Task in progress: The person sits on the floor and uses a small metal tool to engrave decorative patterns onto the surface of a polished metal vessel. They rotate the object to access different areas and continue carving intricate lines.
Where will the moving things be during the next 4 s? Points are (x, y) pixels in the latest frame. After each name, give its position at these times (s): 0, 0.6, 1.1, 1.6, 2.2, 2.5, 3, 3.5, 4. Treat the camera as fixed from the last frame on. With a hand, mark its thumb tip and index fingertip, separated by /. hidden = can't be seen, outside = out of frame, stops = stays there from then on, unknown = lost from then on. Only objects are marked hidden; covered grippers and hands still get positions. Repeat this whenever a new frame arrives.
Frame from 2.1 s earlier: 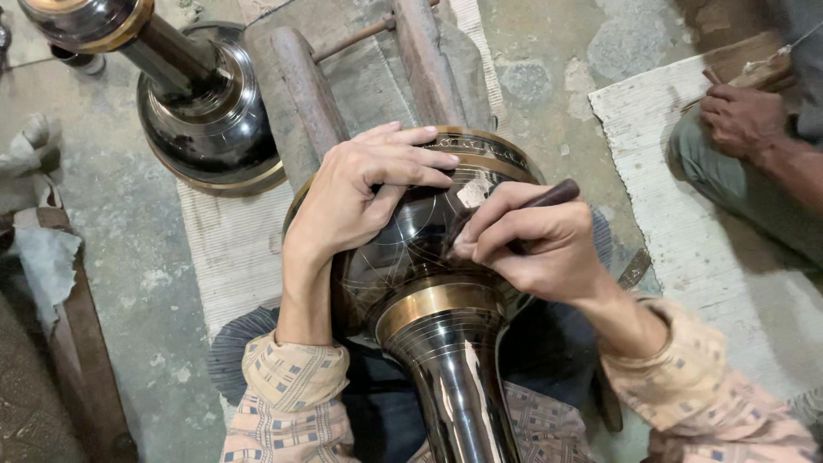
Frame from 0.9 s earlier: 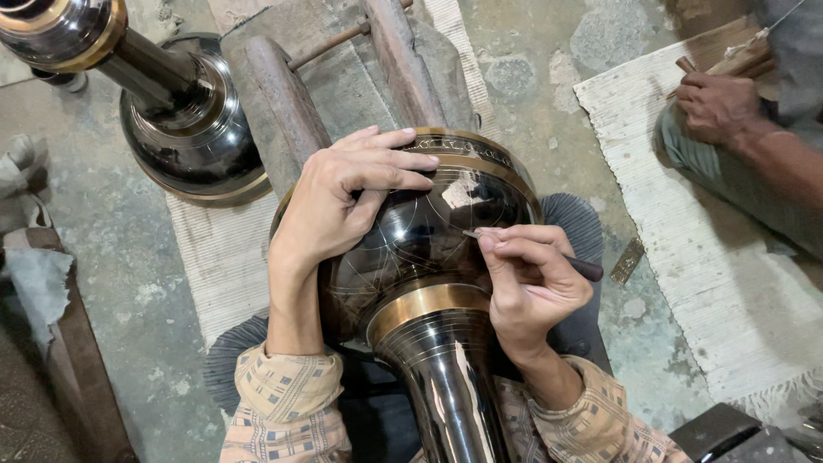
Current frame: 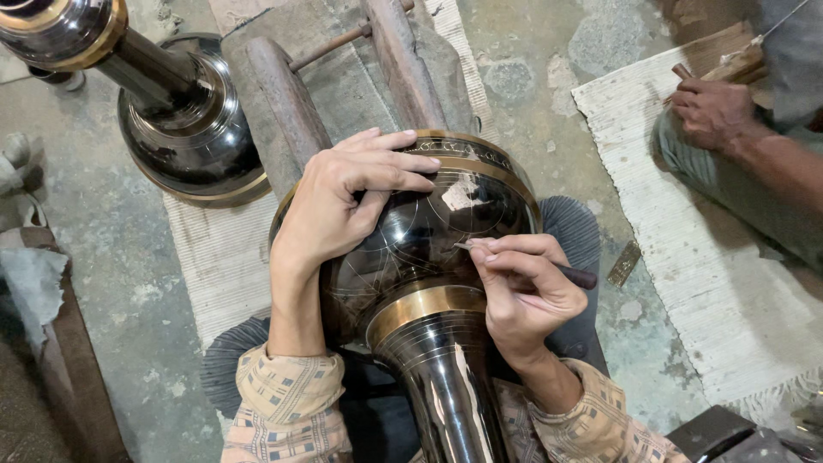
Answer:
black and brass engraved vase: (420, 284) (419, 285) (419, 285) (419, 285) (419, 286) (425, 286) (427, 284) (428, 281) (403, 309)
dark-handled engraving tool: (530, 262) (526, 266) (520, 271) (512, 274) (509, 276) (600, 253) (561, 227) (527, 211) (462, 216)
right hand: (476, 250)/(486, 256) (471, 254)/(481, 261) (466, 257)/(475, 268) (460, 265)/(468, 275) (460, 269)/(468, 279) (563, 240)/(564, 225) (534, 212)/(525, 211) (474, 226)/(490, 170) (406, 244)/(400, 220)

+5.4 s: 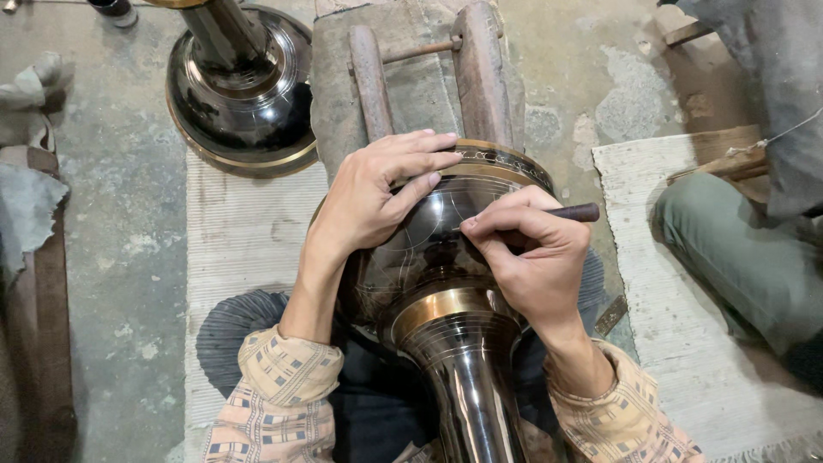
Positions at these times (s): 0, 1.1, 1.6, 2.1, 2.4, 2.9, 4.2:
dark-handled engraving tool: (530, 220) (532, 242) (533, 253) (531, 266) (531, 273) (533, 242) (466, 209)
right hand: (471, 227)/(472, 224) (472, 245)/(478, 249) (472, 254)/(479, 260) (469, 264)/(478, 271) (471, 271)/(478, 280) (474, 261)/(476, 261) (438, 240)/(428, 246)

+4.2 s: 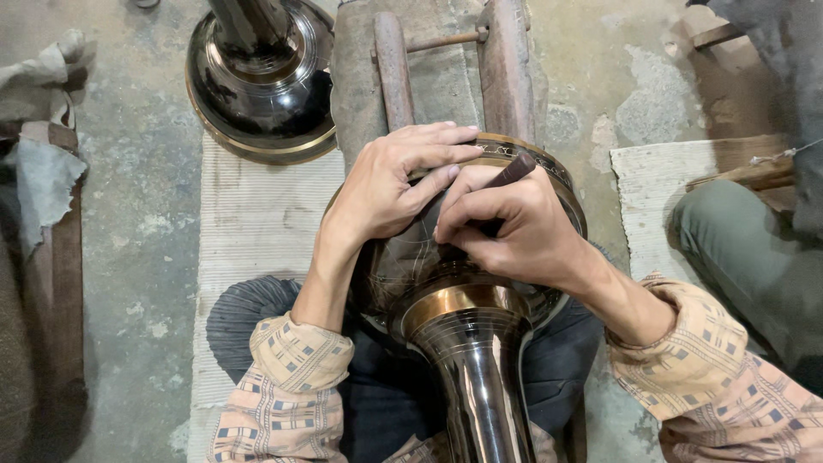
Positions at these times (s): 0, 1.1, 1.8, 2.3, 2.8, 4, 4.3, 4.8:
dark-handled engraving tool: (489, 199) (495, 210) (508, 225) (516, 230) (521, 237) (581, 246) stops
right hand: (458, 230)/(449, 234) (467, 249)/(459, 254) (479, 259)/(472, 265) (481, 266)/(480, 271) (486, 273)/(487, 276) (527, 234)/(540, 234) stops

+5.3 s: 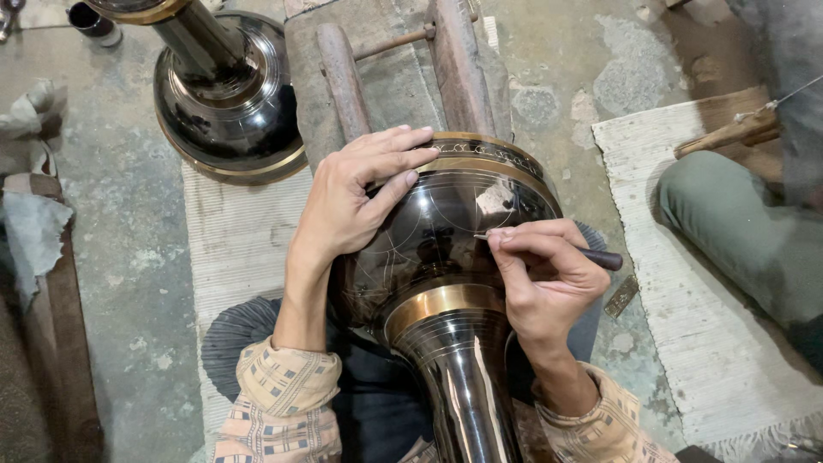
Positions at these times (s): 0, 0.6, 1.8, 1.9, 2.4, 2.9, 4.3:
dark-handled engraving tool: (549, 248) (549, 255) (542, 266) (540, 268) (532, 273) (528, 276) (466, 203)
right hand: (494, 236)/(503, 239) (492, 241)/(502, 244) (483, 252)/(493, 256) (479, 256)/(489, 260) (474, 263)/(482, 268) (471, 266)/(478, 271) (429, 236)/(420, 239)

